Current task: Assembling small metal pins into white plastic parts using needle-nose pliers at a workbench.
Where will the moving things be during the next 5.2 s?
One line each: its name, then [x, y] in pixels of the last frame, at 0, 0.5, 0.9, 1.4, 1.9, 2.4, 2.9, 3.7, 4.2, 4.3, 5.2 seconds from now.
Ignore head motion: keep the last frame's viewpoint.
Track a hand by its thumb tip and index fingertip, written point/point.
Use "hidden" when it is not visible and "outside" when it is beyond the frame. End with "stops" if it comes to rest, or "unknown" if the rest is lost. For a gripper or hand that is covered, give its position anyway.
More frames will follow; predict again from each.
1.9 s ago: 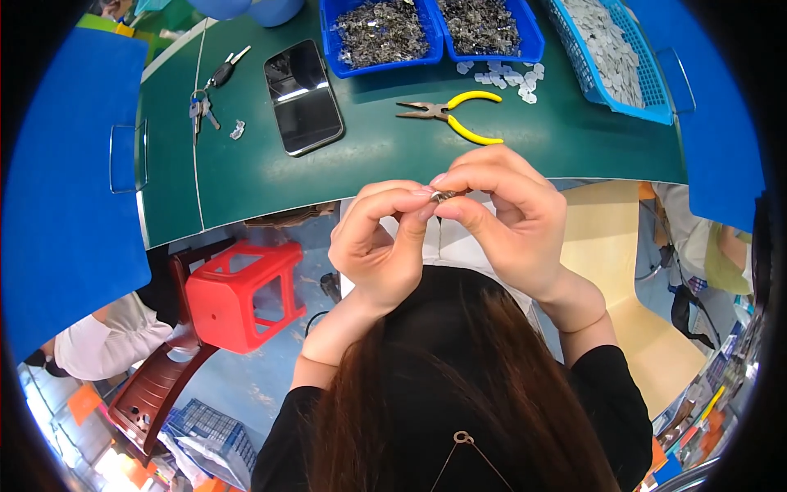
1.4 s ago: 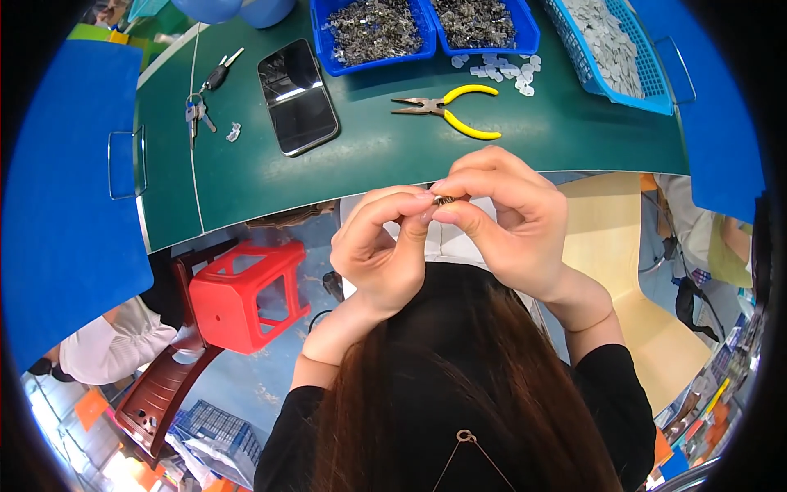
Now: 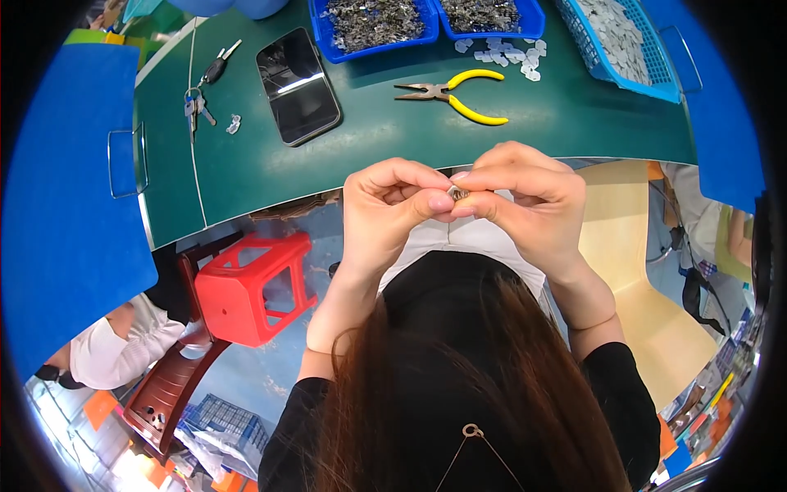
white plastic part with metal spring: [456, 192] [453, 196] [448, 203] [452, 209] [451, 204] [456, 205] [452, 191] [455, 199] [456, 206] [454, 204] [444, 209]
left hand: [444, 199]/[441, 185] [438, 203]/[433, 189] [443, 214]/[447, 179] [448, 215]/[446, 192] [453, 208]/[444, 193] [455, 212]/[452, 195] [453, 202]/[449, 185] [444, 202]/[449, 187] [452, 220]/[451, 199] [453, 220]/[451, 195] [437, 218]/[425, 203]
right hand: [464, 207]/[460, 179] [469, 201]/[466, 190] [467, 210]/[466, 197] [468, 216]/[464, 204] [467, 201]/[460, 204] [471, 211]/[468, 214] [467, 195]/[467, 198] [468, 203]/[464, 207] stops

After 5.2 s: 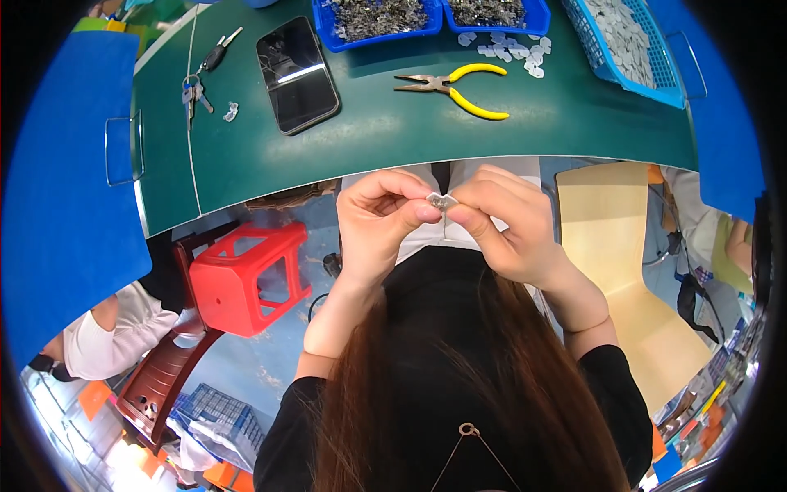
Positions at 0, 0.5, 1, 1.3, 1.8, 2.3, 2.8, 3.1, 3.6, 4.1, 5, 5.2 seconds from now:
yellow-handled needle-nose pliers: [445, 85] [446, 85] [472, 87] [493, 187] [497, 232] [502, 231] [502, 236] [501, 235] [500, 237] [500, 242] [491, 247] [489, 244]
white plastic part with metal spring: [441, 202] [407, 206] [390, 229] [393, 244] [421, 262] [423, 259] [421, 261] [420, 259] [420, 262] stops
left hand: [434, 212]/[422, 196] [404, 216]/[385, 201] [388, 243]/[365, 225] [397, 260]/[372, 235] [419, 284]/[392, 255] [420, 279]/[396, 252] [420, 271]/[396, 254] [418, 269]/[398, 253] [417, 274]/[397, 256] [415, 284]/[395, 260] [419, 276]/[403, 259] [419, 276]/[403, 259]
right hand: [449, 210]/[457, 206] [476, 117]/[476, 64] [495, 114]/[487, 81] [511, 205]/[492, 150] [525, 239]/[506, 194] [532, 239]/[509, 194] [535, 246]/[514, 198] [530, 244]/[510, 197] [529, 250]/[510, 207] [527, 249]/[507, 205] [506, 250]/[476, 203] [506, 254]/[480, 203]

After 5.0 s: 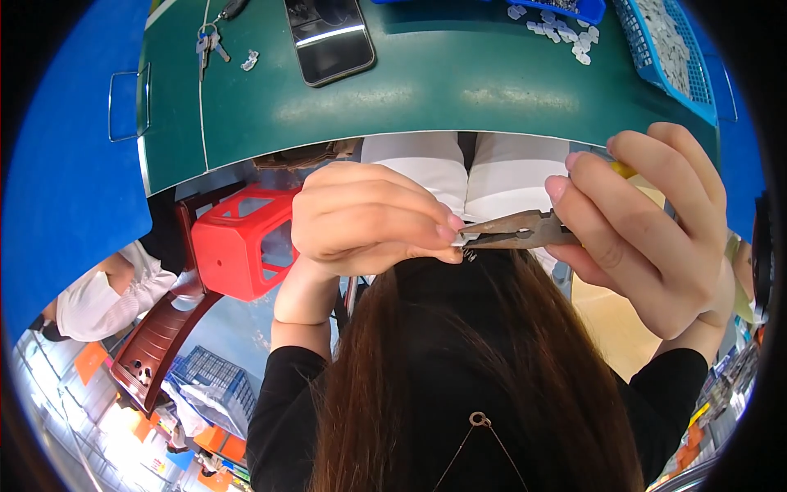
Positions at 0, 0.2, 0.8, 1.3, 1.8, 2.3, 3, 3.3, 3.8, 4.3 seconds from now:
yellow-handled needle-nose pliers: [557, 228] [556, 224] [556, 227] [555, 229] [564, 210] [563, 212] [521, 56] stops
white plastic part with metal spring: [465, 240] [465, 239] [466, 248] [463, 249] [465, 230] [460, 227] [445, 140] [447, 129] [459, 153] [460, 156]
left hand: [456, 250]/[445, 230] [456, 250]/[445, 230] [458, 269]/[442, 242] [451, 270]/[427, 243] [445, 236]/[447, 228] [439, 229]/[448, 218] [427, 144]/[425, 107] [434, 135]/[430, 103] [445, 161]/[437, 135] [449, 161]/[442, 143]
right hand: [558, 233]/[545, 176] [558, 238]/[549, 177] [570, 252]/[563, 195] [560, 248]/[568, 191] [568, 229]/[573, 178] [566, 231]/[573, 187] [535, 71]/[531, 42] [517, 139]/[498, 119] [476, 157]/[477, 164] [477, 158]/[483, 168]

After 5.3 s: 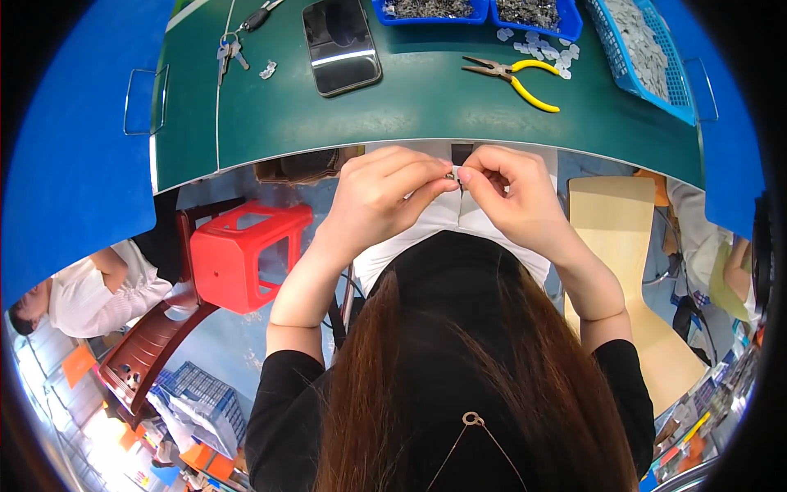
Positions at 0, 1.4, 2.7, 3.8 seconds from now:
right hand: [466, 173]/[475, 183] [467, 182]/[468, 189] [458, 178]/[460, 180] [466, 179]/[470, 182]

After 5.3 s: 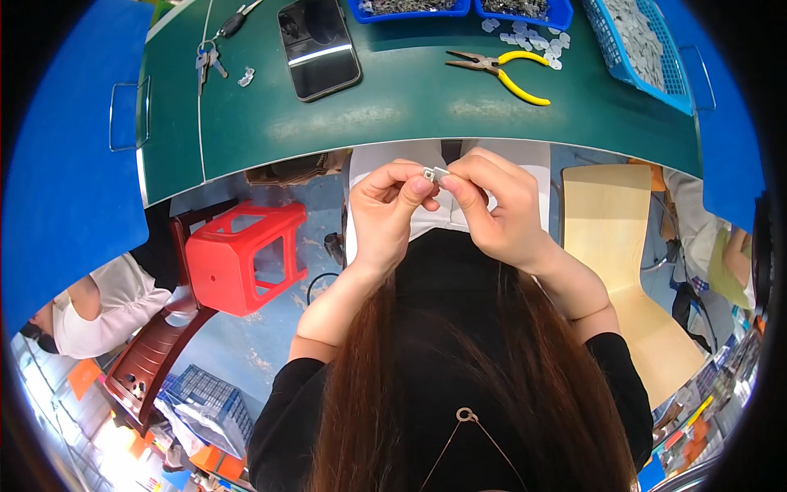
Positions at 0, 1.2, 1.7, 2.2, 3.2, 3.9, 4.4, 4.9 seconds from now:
yellow-handled needle-nose pliers: [496, 65] [496, 65] [508, 75] [528, 206] [507, 119] [539, 233] [543, 247] [534, 250]
white plastic part with metal spring: [434, 176] [440, 198] [443, 226] [449, 238] [443, 181] [458, 243] [463, 256] [460, 254]
left hand: [424, 180]/[428, 176] [428, 200]/[420, 195] [440, 232]/[426, 218] [444, 243]/[434, 223] [433, 198]/[424, 170] [443, 259]/[440, 240] [450, 262]/[440, 251] [436, 259]/[438, 241]
right hand: [449, 180]/[452, 182] [519, 103]/[518, 48] [531, 100]/[521, 63] [567, 222]/[548, 175] [569, 162]/[531, 113] [579, 233]/[561, 197] [589, 238]/[567, 202] [583, 248]/[569, 216]

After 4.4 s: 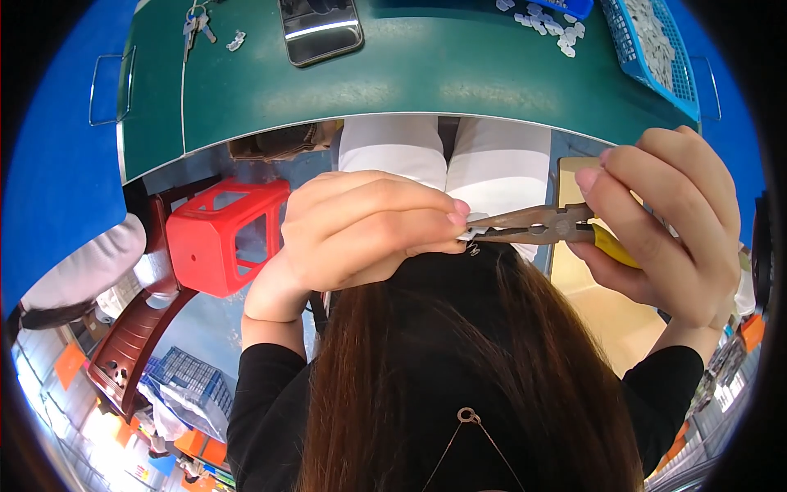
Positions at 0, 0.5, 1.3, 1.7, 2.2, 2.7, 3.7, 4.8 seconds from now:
yellow-handled needle-nose pliers: [574, 224] [567, 229] [580, 233] [580, 246] [575, 236] [562, 188] [511, 44] [511, 44]
white plastic part with metal spring: [473, 231] [471, 229] [477, 226] [479, 230] [471, 247] [466, 207] [457, 129] [467, 138]
left hand: [457, 238]/[449, 224] [442, 233]/[448, 211] [451, 227]/[461, 212] [441, 230]/[444, 237] [439, 238]/[445, 229] [459, 226]/[469, 167] [460, 147]/[438, 113] [459, 152]/[455, 136]
right hand: [606, 223]/[594, 179] [602, 232]/[598, 194] [613, 239]/[613, 199] [610, 247]/[613, 199] [601, 241]/[601, 198] [582, 223]/[574, 180] [472, 127]/[458, 125] [480, 133]/[482, 142]

